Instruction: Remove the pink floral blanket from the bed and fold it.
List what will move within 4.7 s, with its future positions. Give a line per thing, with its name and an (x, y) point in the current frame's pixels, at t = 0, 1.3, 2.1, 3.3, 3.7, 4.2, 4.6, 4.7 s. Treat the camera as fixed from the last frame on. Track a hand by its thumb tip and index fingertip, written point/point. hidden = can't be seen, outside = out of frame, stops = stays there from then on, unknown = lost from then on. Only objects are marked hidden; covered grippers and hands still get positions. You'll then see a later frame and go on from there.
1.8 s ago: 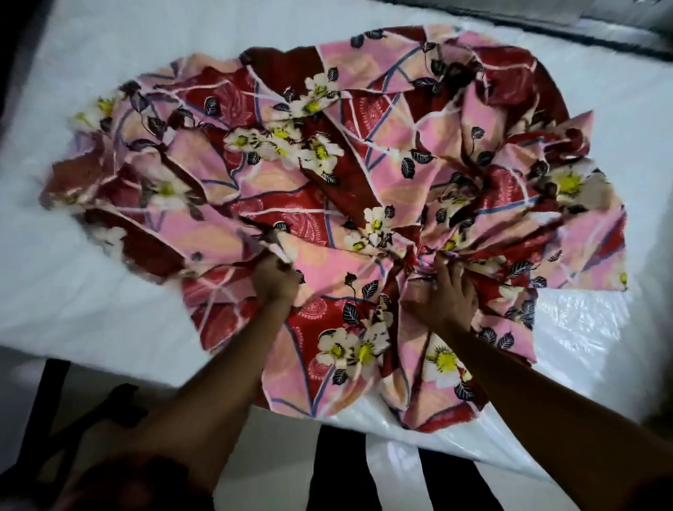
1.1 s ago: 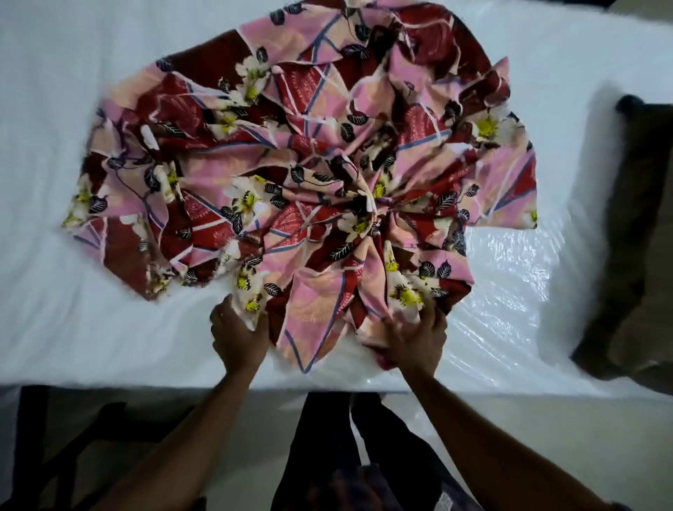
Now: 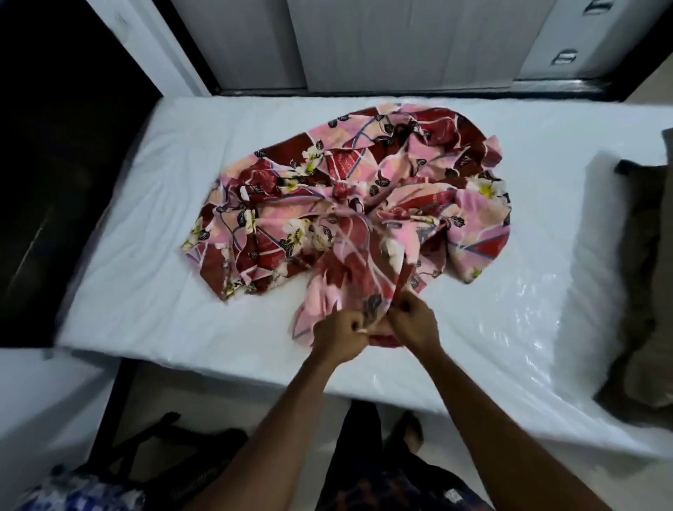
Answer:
pink floral blanket: (352, 211) (371, 227) (360, 230) (344, 255) (346, 249) (351, 244) stops
left hand: (364, 332)/(351, 335) (373, 302)/(375, 306) (340, 342)/(355, 328) (327, 341)/(328, 320) (373, 341)/(365, 331) (346, 319)/(345, 318) (317, 339)/(315, 325) (316, 344)/(305, 315)
right hand: (386, 308)/(388, 308) (510, 278)/(498, 291) (390, 340)/(409, 329) (423, 281)/(424, 289) (371, 309)/(363, 306) (416, 286)/(408, 273) (410, 299)/(400, 282) (396, 323)/(387, 313)

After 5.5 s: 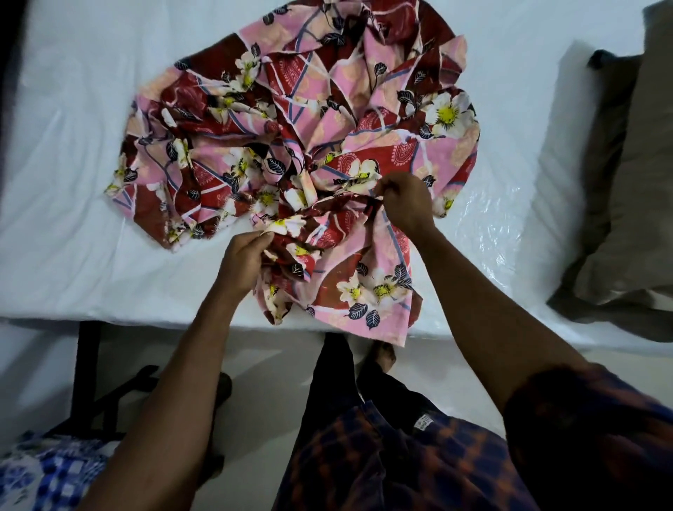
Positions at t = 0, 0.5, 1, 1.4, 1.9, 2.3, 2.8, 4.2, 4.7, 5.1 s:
pink floral blanket: (310, 153) (302, 152) (297, 151) (292, 151) (275, 146) (280, 142) (285, 147) (286, 157) (291, 152) (283, 155)
left hand: (272, 234)/(286, 236) (266, 243)/(274, 258) (266, 258)/(273, 273) (282, 293)/(276, 314) (183, 245)/(180, 235) (200, 238)/(207, 220) (216, 257)/(214, 238) (239, 228)/(190, 223) (234, 240)/(237, 234) (237, 222)/(236, 211)
right hand: (388, 199)/(372, 198) (347, 217)/(347, 221) (254, 169)/(251, 154) (269, 216)/(285, 212) (314, 187)/(310, 182) (286, 267)/(287, 273) (278, 281)/(280, 246) (322, 226)/(326, 227) (262, 201)/(258, 199) (281, 189)/(279, 182)

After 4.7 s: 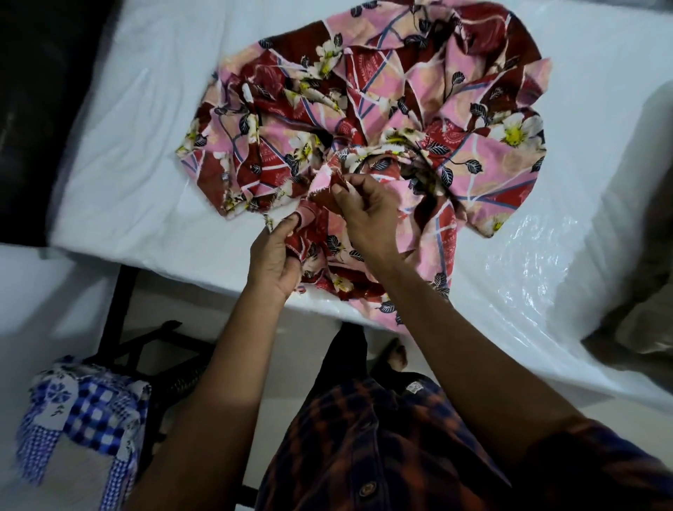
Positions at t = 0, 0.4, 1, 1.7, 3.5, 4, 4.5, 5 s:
pink floral blanket: (373, 148) (375, 150) (344, 129) (335, 125) (357, 236) (346, 210) (323, 172) (299, 158)
left hand: (302, 220)/(302, 215) (318, 204)/(315, 194) (294, 177)/(302, 179) (289, 152)/(301, 176) unknown
right hand: (338, 189)/(335, 187) (367, 181)/(365, 175) (308, 183)/(296, 161) (310, 209)/(310, 171) (448, 112)/(417, 134) (402, 273)/(403, 252) (434, 279)/(436, 273) (385, 230)/(383, 225)

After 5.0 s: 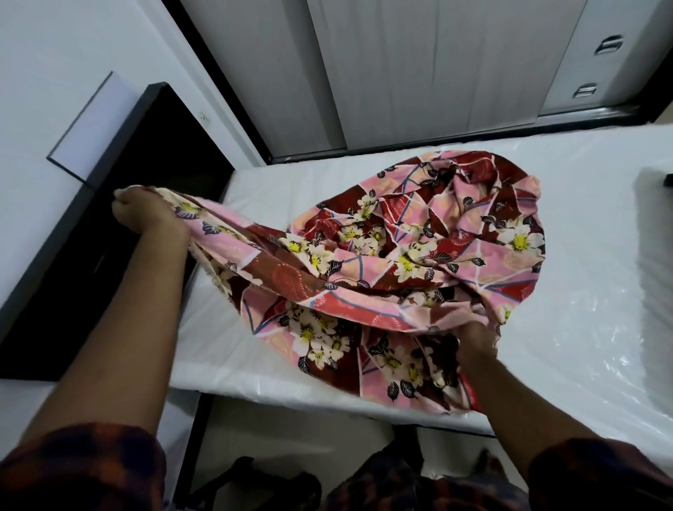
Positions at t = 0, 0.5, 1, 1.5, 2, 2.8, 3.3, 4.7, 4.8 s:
pink floral blanket: (379, 279) (387, 275) (398, 276) (407, 283) (359, 285) (348, 275) (359, 279) (383, 299) (386, 300)
left hand: (121, 196)/(134, 192) (188, 96)/(197, 123) (193, 154)/(156, 155) (191, 369)/(159, 354) (158, 354)/(162, 336) (250, 346)/(239, 327) (407, 351)/(411, 345) (400, 409)/(411, 390) (422, 426)/(435, 401)
right hand: (452, 323)/(448, 320) (453, 193)/(443, 186) (585, 182)/(571, 198) (517, 336)/(528, 332) (489, 289)/(479, 286) (427, 351)/(428, 345) (440, 354)/(429, 341) (613, 474)/(599, 450) (619, 479)/(605, 449)

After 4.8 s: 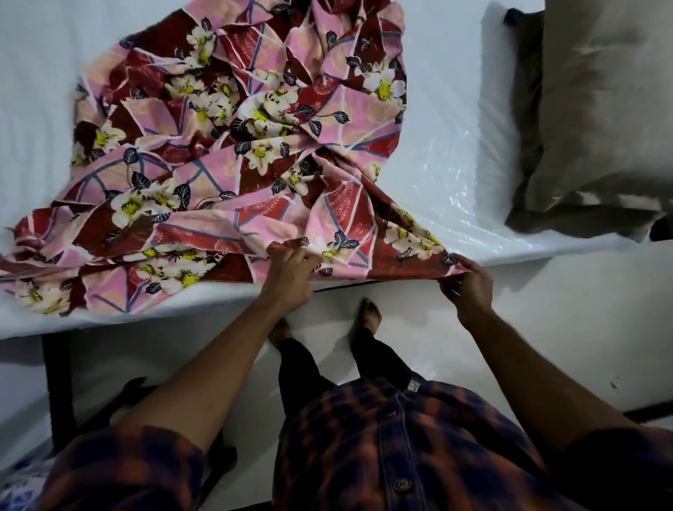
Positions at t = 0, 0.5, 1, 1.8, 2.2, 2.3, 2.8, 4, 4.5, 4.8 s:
pink floral blanket: (247, 163) (259, 155) (240, 144) (171, 141) (141, 164) (133, 170) (106, 190) (99, 201) (49, 202) (48, 184)
left hand: (308, 289)/(318, 263) (375, 260)/(376, 253) (349, 287)/(345, 282) (87, 263)/(83, 264) (28, 288)/(19, 303) (21, 284)/(22, 292) outside outside/(15, 324) outside outside
right hand: (459, 280)/(451, 261) (432, 230)/(417, 209) (333, 178)/(309, 169) (134, 173)/(126, 168) (38, 207)/(44, 215) (18, 226)/(25, 230) (6, 259)/(16, 258) (57, 306)/(43, 295) outside outside

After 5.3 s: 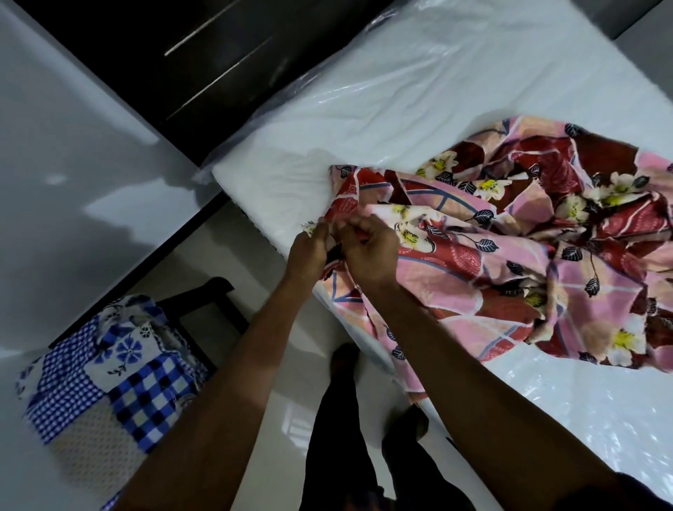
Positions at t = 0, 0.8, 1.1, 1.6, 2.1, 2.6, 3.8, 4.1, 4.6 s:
pink floral blanket: (505, 248) (502, 248) (503, 245) (557, 266) (658, 367) outside outside outside outside
left hand: (323, 217)/(340, 232) (303, 206)/(338, 233) (329, 225)/(339, 236) (301, 166)/(319, 190) (273, 141)/(317, 182) (590, 404)/(475, 323) outside/(615, 506) outside unknown
right hand: (342, 222)/(335, 220) (331, 253)/(314, 242) (330, 255)/(322, 258) (476, 242)/(469, 222) outside outside outside outside outside

